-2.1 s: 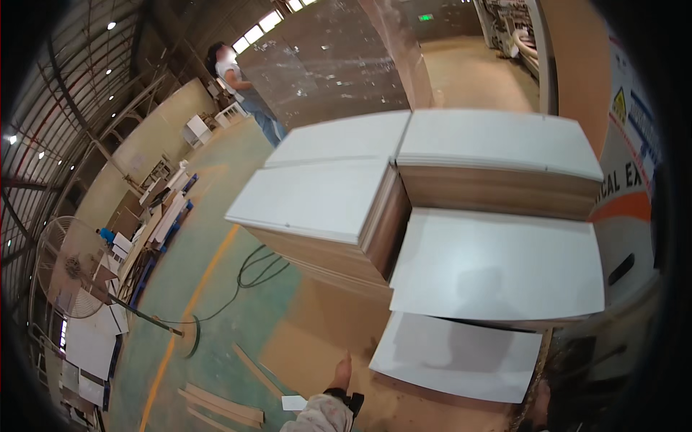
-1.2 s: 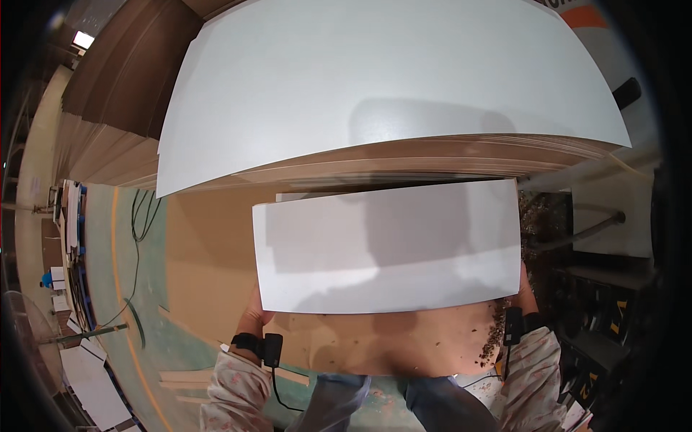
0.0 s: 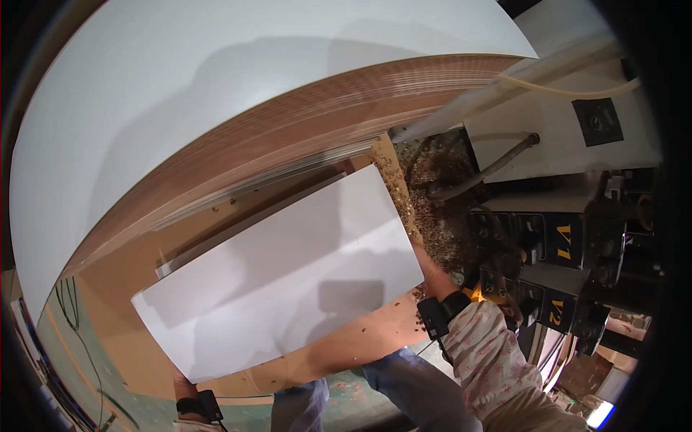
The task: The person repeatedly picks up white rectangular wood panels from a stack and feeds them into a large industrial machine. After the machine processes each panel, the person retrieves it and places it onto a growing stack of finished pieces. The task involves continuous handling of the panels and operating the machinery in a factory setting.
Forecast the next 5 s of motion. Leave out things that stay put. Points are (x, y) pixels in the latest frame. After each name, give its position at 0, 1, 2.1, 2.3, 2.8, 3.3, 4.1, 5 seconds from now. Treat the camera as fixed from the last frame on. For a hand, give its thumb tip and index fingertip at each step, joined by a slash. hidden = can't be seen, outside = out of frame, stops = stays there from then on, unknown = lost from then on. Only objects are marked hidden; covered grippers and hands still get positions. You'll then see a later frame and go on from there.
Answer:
white rectangular wood panel: (283, 279) (270, 276) (276, 285) (271, 281) (263, 287) (350, 383) hidden hidden
left hand: (172, 356)/(179, 347) (194, 346)/(192, 334) (185, 355)/(188, 356) (183, 352)/(187, 352) (173, 349)/(178, 353) (162, 399)/(181, 389) unknown
right hand: (396, 237)/(382, 242) (388, 286)/(393, 269) (405, 290)/(421, 276) (401, 292)/(418, 278) (394, 296)/(415, 284) (478, 428)/(479, 382) unknown

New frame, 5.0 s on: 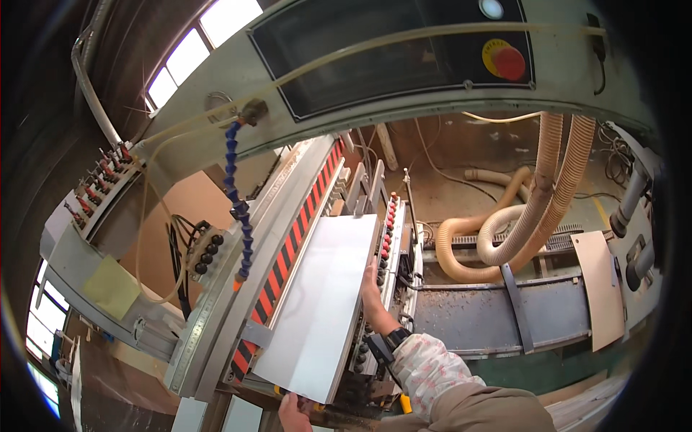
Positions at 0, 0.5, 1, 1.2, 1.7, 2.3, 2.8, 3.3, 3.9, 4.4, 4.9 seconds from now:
white rectangular wood panel: (322, 302) (319, 307) (326, 311) (323, 314) (330, 300) (330, 300) (330, 300) (330, 300) (327, 291) (325, 285) (333, 294)
left hand: (291, 395)/(302, 393) (280, 393)/(287, 388) (305, 394)/(290, 386) (319, 393)/(293, 382) (334, 390)/(312, 372) outside/(306, 426) outside/(367, 424) (403, 431)/(409, 418) (336, 334)/(329, 315) (355, 302)/(338, 289) (350, 300)/(342, 281)
right hand: (371, 266)/(380, 257) (377, 253)/(380, 242) (379, 289)/(383, 274) (370, 307)/(368, 290) (367, 300)/(375, 280) (362, 305)/(369, 293) (420, 321)/(413, 328) (455, 319)/(448, 319) (457, 327)/(449, 327) (445, 357)/(439, 356) (398, 349)/(392, 347)

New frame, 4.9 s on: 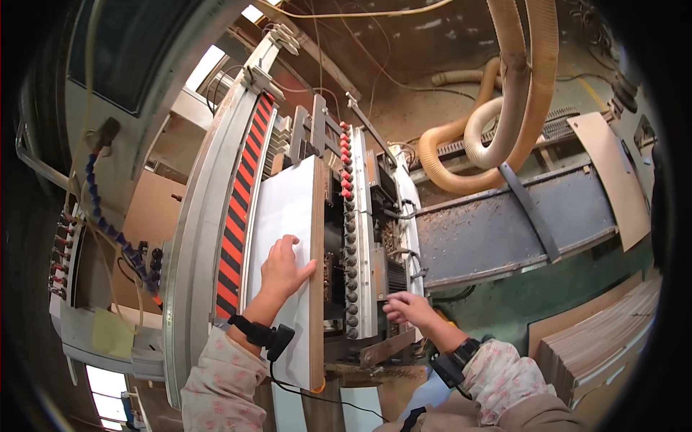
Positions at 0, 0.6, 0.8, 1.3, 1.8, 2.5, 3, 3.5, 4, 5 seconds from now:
white rectangular wood panel: (283, 265) (260, 252) (283, 253) (263, 250) (280, 235) hidden hidden hidden hidden hidden
white drilled wood panels: hidden (304, 255) (312, 261) (306, 258) (340, 261) hidden hidden hidden hidden hidden
left hand: (312, 263)/(295, 245) (259, 255)/(250, 228) (291, 257)/(308, 234) (266, 255)/(274, 251) (280, 256)/(284, 252) (475, 368)/(477, 360) unknown
right hand: (391, 301)/(387, 299) (304, 255)/(312, 269) (316, 258)/(311, 263) (298, 256)/(309, 254) (341, 270)/(341, 266) unknown

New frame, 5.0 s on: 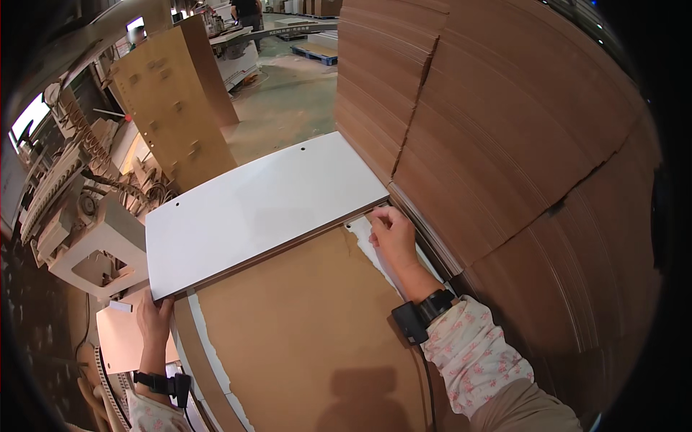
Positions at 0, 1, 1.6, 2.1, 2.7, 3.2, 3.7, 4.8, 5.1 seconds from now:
white drilled wood panels: (265, 211) (245, 219) (235, 225) (202, 236) hidden hidden hidden hidden hidden
left hand: (169, 300)/(159, 294) (169, 296)/(165, 293) (173, 295)/(167, 290) outside outside outside outside outside outside
right hand: (376, 220)/(375, 215) (370, 223)/(371, 215) (373, 222)/(374, 220) (351, 272)/(341, 264) unknown

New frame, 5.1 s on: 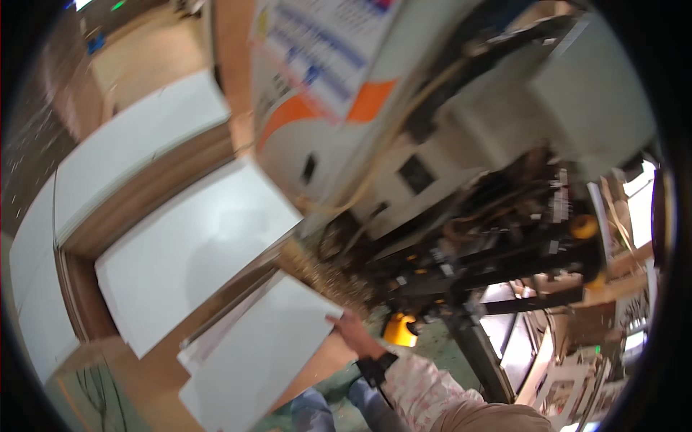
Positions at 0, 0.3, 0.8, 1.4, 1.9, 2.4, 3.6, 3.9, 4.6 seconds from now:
white rectangular wood panel: (257, 359) (373, 404) (587, 320) (586, 185) (588, 181) (588, 179) (608, 205) stops
left hand: outside/(217, 430) outside outside (579, 259)/(571, 256) (581, 247)/(573, 252) (589, 249)/(569, 240) (545, 307)/(537, 286) (300, 430)/(297, 429) (229, 391)/(223, 396)
right hand: (334, 327)/(330, 315) (452, 401)/(451, 382) (611, 305)/(605, 292) (584, 198)/(579, 204) (592, 202)/(581, 198) (592, 190)/(583, 189) (635, 239)/(629, 216) (413, 350)/(405, 340) (357, 382)/(356, 381)

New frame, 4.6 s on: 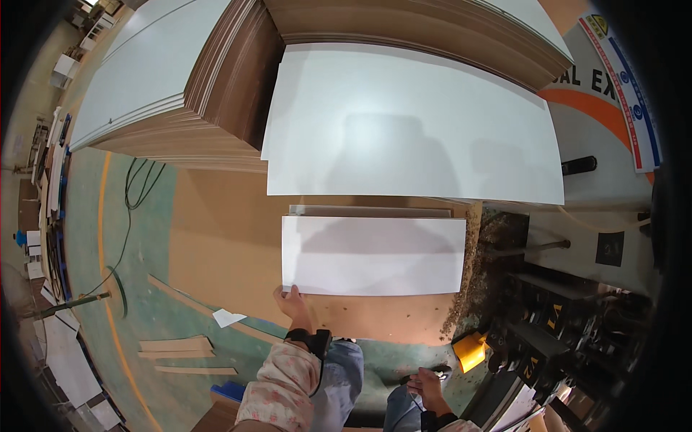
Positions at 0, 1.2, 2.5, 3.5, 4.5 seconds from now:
white rectangular wood panel: (373, 256) (394, 415) hidden hidden hidden
left hand: (295, 286)/(283, 284) outside unknown
right hand: (420, 372)/(417, 370) outside/(377, 423) unknown

